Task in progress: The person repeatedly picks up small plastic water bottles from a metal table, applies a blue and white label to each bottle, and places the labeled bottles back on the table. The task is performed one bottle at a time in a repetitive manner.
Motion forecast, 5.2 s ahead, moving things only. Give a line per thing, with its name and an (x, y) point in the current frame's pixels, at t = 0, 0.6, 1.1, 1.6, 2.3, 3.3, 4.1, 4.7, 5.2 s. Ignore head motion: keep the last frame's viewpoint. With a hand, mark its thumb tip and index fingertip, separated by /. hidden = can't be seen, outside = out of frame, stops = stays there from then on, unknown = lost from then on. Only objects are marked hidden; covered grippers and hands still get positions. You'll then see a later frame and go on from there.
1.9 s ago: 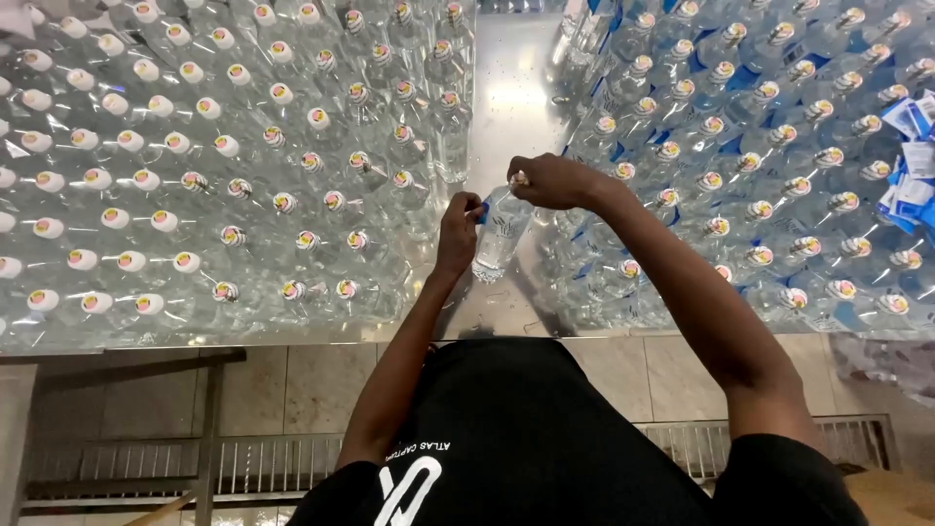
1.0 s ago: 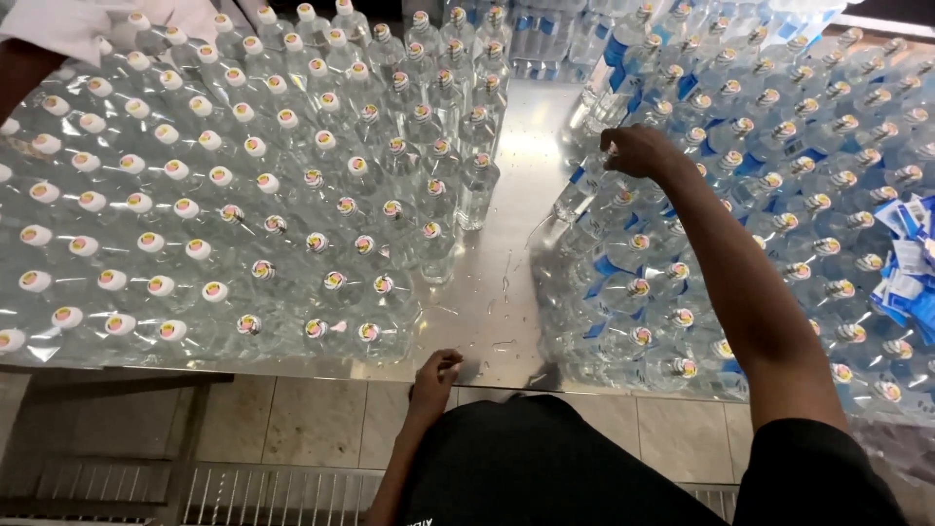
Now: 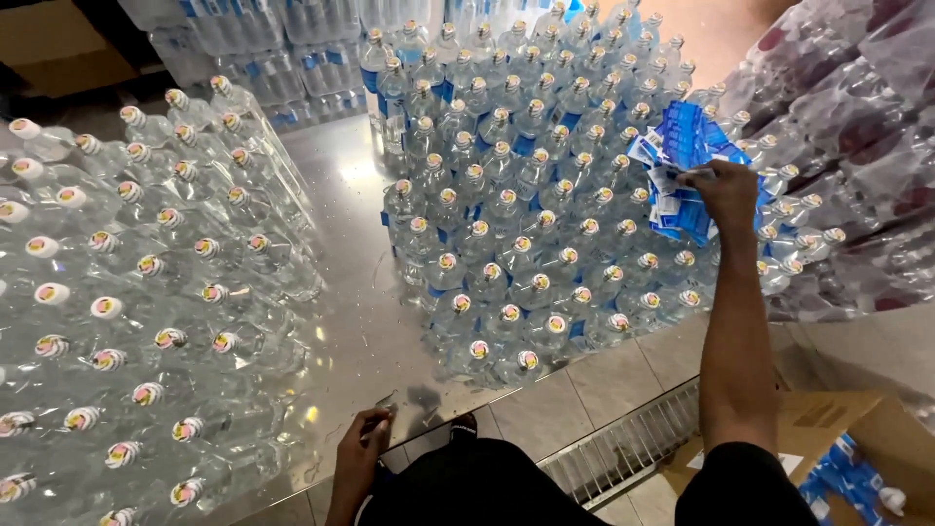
clear plastic water bottle: (260, 351) (260, 351) (260, 351) (260, 351) (317, 357) (309, 372) (321, 363) (329, 360) (332, 360)
blue and white label sleeve: (678, 180) (518, 269) (344, 417) (296, 421) (290, 451) (289, 374) (313, 354) (327, 360) (331, 362)
left hand: (382, 422)/(389, 417) (403, 349)/(418, 319) (310, 360)/(337, 407) (293, 428)/(276, 409) (317, 445)/(295, 446) (291, 370)/(287, 363) (297, 353)/(305, 335) (302, 365)/(306, 337) (304, 372)/(303, 343)
right hand: (676, 177)/(695, 185) (523, 233)/(532, 250) (348, 386)/(367, 393) (280, 359)/(291, 364) (301, 392)/(324, 334) (335, 358)/(314, 342) (330, 360)/(320, 334) (347, 384)/(341, 342) (344, 385)/(358, 322)

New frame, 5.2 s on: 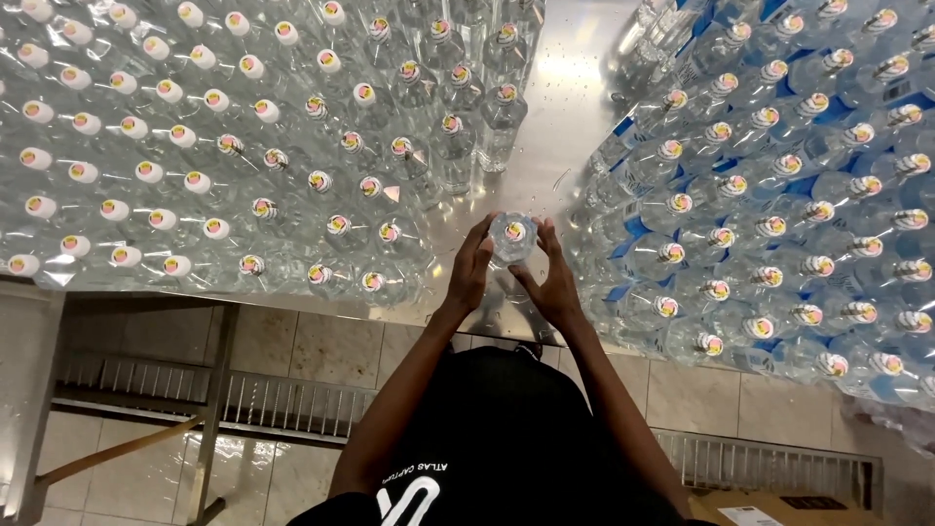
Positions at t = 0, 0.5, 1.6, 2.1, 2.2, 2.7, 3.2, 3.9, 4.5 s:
clear plastic water bottle: (511, 240) (512, 240) (511, 242) (505, 252) (506, 246) (574, 113) (641, 91) hidden hidden
blue and white label sleeve: (511, 241) (512, 243) (509, 247) (500, 256) (501, 249) (571, 114) (634, 100) hidden hidden
left hand: (489, 238)/(495, 211) (492, 246)/(494, 213) (483, 247)/(487, 244) (479, 236)/(484, 239) (483, 228)/(487, 232) (500, 244)/(494, 228) (488, 279)/(489, 264) (502, 298)/(497, 285) (558, 296)/(564, 289)
right hand: (510, 268)/(552, 218) (512, 265)/(537, 230) (507, 268)/(536, 225) (502, 252)/(500, 228) (505, 252)/(505, 228) (592, 97)/(588, 80) (671, 70)/(666, 48) outside outside

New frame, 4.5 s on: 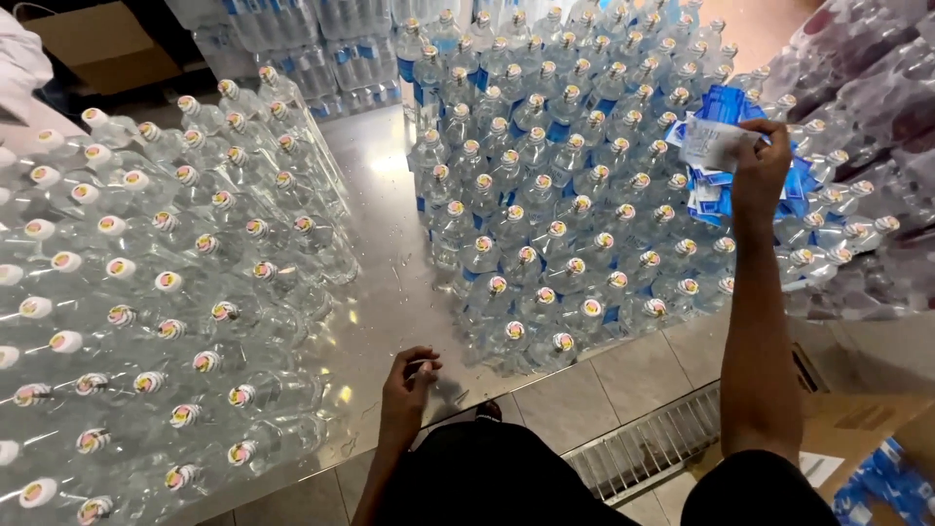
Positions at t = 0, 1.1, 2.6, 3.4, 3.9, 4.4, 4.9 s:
clear plastic water bottle: (329, 253) (329, 253) (329, 253) (329, 253) (329, 253) (391, 325) (394, 322)
blue and white label sleeve: (716, 145) (376, 376) (372, 381) (368, 347) (372, 317) (373, 322) (380, 327)
left hand: (428, 363)/(431, 353) (351, 355)/(385, 372) (403, 390)/(363, 353) (353, 352)/(348, 355) (363, 313)/(365, 307) (362, 307)/(369, 294) (349, 317)/(366, 299)
right hand: (738, 145)/(744, 129) (358, 341)/(374, 353) (396, 364)/(398, 338) (401, 342)/(378, 325) (402, 318)/(384, 301) (382, 324)/(379, 293) (393, 337)/(396, 301)

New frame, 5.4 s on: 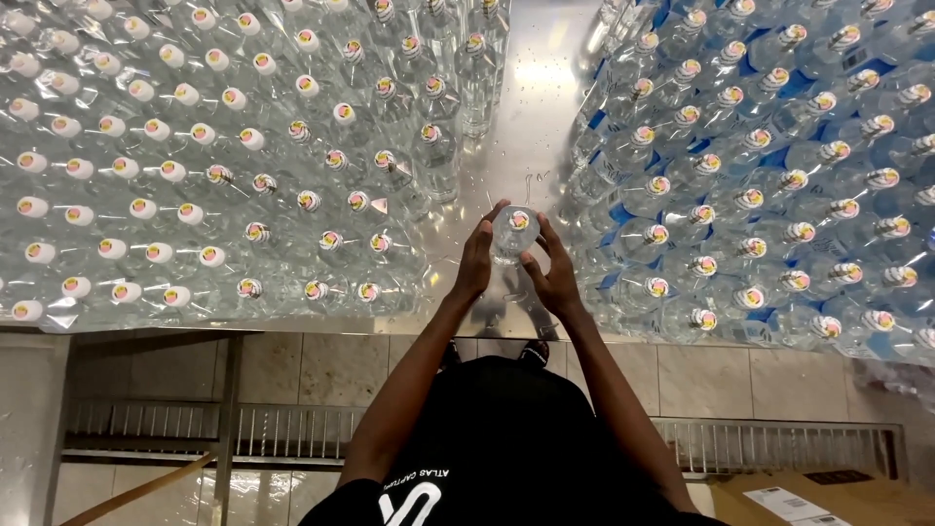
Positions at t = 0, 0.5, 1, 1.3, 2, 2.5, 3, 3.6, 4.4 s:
clear plastic water bottle: (516, 234) (514, 233) (514, 233) (509, 236) (548, 63) (622, 39) hidden hidden hidden
blue and white label sleeve: (516, 235) (513, 238) (513, 239) (504, 239) (546, 67) (615, 48) hidden hidden hidden
blue and white label sleeve: hidden hidden hidden hidden hidden hidden hidden outside (905, 175)
left hand: (485, 220)/(507, 202) (482, 238)/(488, 225) (480, 234)/(483, 236) (479, 231)/(484, 231) (483, 278)/(474, 261) (464, 326)/(468, 316) (491, 321)/(495, 319) (527, 311)/(531, 309) (570, 287)/(575, 280)
right hand: (521, 255)/(541, 216) (511, 259)/(546, 213) (512, 258)/(551, 210) (502, 235)/(508, 212) (557, 35)/(558, 13) (636, 14)/outside outside outside outside

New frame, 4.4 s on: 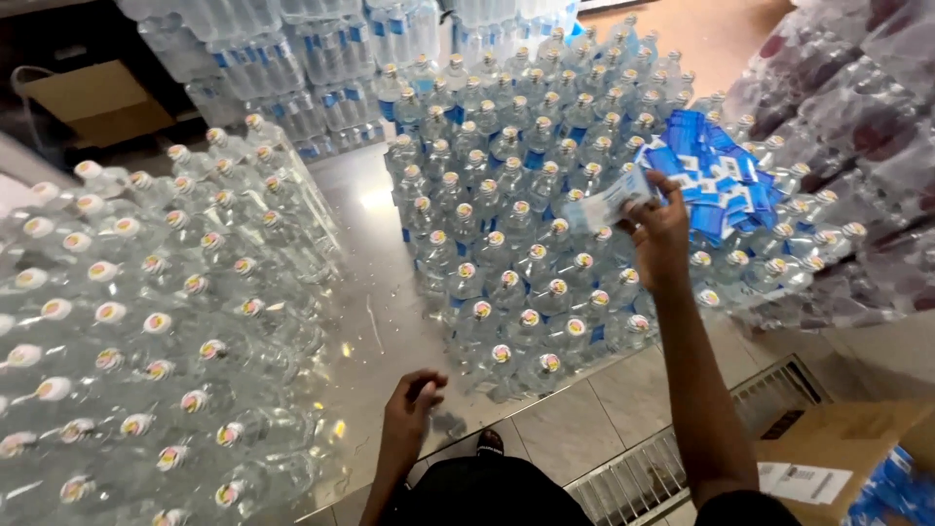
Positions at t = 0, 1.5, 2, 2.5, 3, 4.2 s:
clear plastic water bottle: (293, 244) (293, 244) (293, 244) (287, 240) (340, 310) (350, 355)
blue and white label sleeve: (608, 202) (328, 491) (315, 516) (334, 517) (322, 451) (361, 353)
left hand: (431, 385)/(438, 375) (336, 501)/(310, 463) (326, 504)/(312, 506) (338, 506)/(308, 480) (305, 432)/(310, 440) (369, 356)/(356, 361)
right hand: (629, 205)/(650, 179) (326, 407)/(335, 418) (306, 419)/(311, 399) (277, 264)/(295, 227) (332, 332)/(358, 287) (390, 374)/(387, 373)

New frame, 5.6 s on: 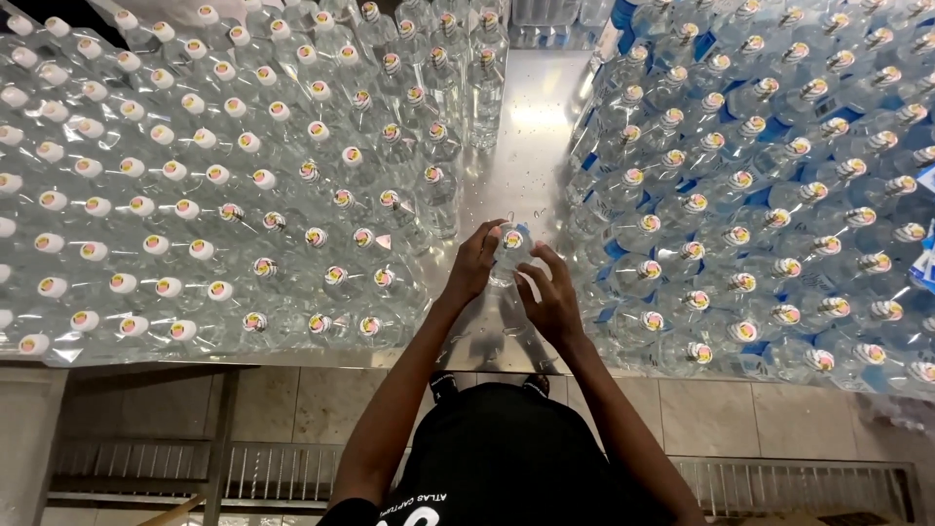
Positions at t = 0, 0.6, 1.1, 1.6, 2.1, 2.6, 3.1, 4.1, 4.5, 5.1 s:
clear plastic water bottle: (510, 251) (511, 253) (509, 251) (512, 253) (507, 252) (520, 158) (587, 60) hidden hidden hidden
blue and white label sleeve: (510, 248) (510, 256) (508, 259) (511, 260) (504, 256) (519, 163) (584, 66) hidden hidden hidden
blue and white label sleeve: hidden hidden hidden hidden hidden hidden hidden outside outside (680, 253)
left hand: (497, 228)/(510, 222) (485, 235)/(507, 222) (481, 238)/(503, 224) (495, 268)/(487, 257) (488, 266)/(487, 265) (487, 287)/(481, 271) (471, 381)/(478, 372) (521, 363)/(525, 360) (525, 368)/(530, 364) (596, 273)/(594, 257)
right hand: (516, 276)/(518, 268) (522, 280)/(522, 264) (532, 275)/(538, 254) (547, 241)/(540, 222) (497, 255)/(505, 231) (513, 145)/(527, 124) (590, 23)/(615, 9) outside outside (715, 242)/(703, 234)

